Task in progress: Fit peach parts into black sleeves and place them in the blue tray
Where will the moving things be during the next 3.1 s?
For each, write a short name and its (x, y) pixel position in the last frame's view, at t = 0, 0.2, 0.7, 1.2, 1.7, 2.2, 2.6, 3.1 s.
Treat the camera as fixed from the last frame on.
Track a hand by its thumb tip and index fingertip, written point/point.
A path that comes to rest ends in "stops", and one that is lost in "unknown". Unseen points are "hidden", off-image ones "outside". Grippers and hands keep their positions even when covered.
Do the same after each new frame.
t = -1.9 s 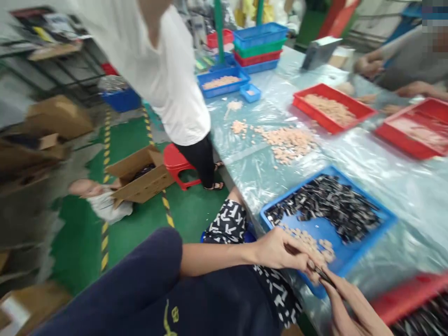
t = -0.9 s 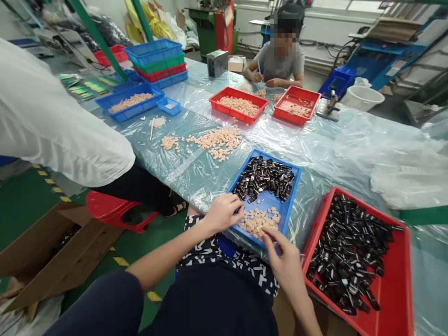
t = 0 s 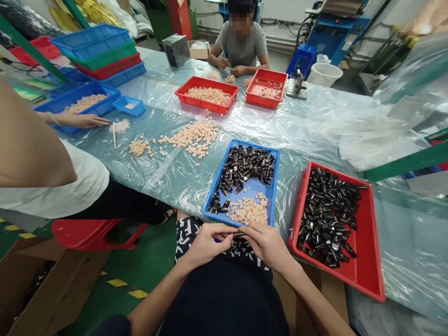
black sleeve: (239, 233) (239, 232) (253, 234) (323, 224) (341, 223) (344, 226) (346, 230) hidden
left hand: (232, 236)/(239, 232) (235, 235)/(240, 231) (243, 234)/(252, 231) (230, 197)/(234, 195) (211, 217)/(216, 214) (224, 247)/(228, 239) (220, 240)/(221, 242) (207, 214)/(210, 208)
right hand: (245, 233)/(239, 230) (247, 232)/(240, 230) (260, 236)/(252, 230) (324, 229)/(323, 222) (338, 225)/(345, 218) unknown

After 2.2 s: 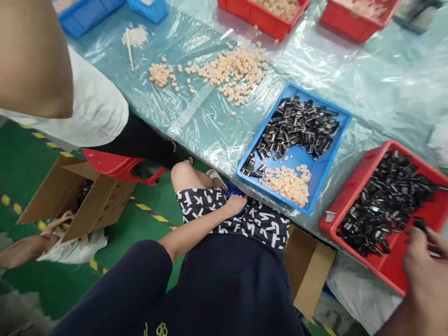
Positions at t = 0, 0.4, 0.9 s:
left hand: (240, 206)/(244, 200) (246, 203)/(245, 204) (245, 175)/(246, 169)

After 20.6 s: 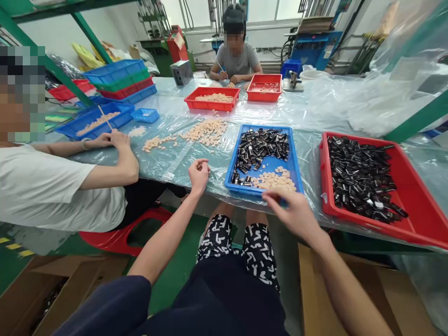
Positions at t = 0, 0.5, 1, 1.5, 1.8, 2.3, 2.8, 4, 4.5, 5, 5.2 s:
black sleeve: hidden hidden (256, 158) (266, 171) (268, 165) (293, 156) (330, 168) hidden hidden hidden hidden
black sleeve: hidden hidden hidden hidden hidden hidden (246, 176) (268, 164) (273, 165) (327, 167) hidden
left hand: (206, 164)/(208, 163) (208, 165)/(209, 164) (249, 159)/(254, 155) (263, 169)/(269, 168) (267, 165)/(270, 164) (272, 152)/(274, 157) (249, 178)/(248, 176) (263, 167)/(268, 165) (269, 168)/(274, 166) (264, 169)/(267, 168) (247, 179)/(247, 178)
right hand: (263, 197)/(260, 198) (260, 165)/(256, 164) (258, 163)/(258, 160) (274, 168)/(274, 173) (273, 164)/(274, 167) (295, 159)/(296, 160) (324, 171)/(324, 168) (275, 168)/(265, 165) (278, 167)/(271, 167) (321, 172)/(321, 171) (345, 175)/(354, 168)

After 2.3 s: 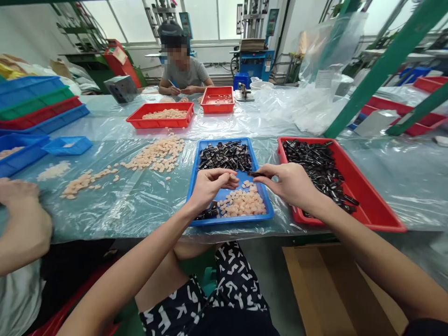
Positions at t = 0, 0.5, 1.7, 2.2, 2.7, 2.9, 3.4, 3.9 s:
black sleeve: (255, 175) (292, 180) hidden hidden hidden hidden hidden hidden
black sleeve: hidden (212, 204) (229, 191) (235, 192) (289, 181) hidden hidden hidden
black sleeve: hidden hidden hidden hidden hidden hidden (207, 193) (219, 199)
small peach part: hidden hidden hidden hidden hidden hidden (235, 193) (222, 196)
left hand: (231, 176)/(236, 179) (215, 207)/(215, 204) (224, 197)/(231, 191) (232, 197)/(237, 192) (226, 200)/(231, 196) (213, 210)/(213, 207) (216, 200)/(219, 193) (213, 205)/(220, 198)
right hand: (257, 179)/(259, 177) (287, 185)/(287, 180) (238, 195)/(228, 192) (240, 194)/(235, 192) (284, 189)/(285, 184) (306, 185)/(311, 173) (234, 200)/(233, 192) (230, 199)/(226, 198)

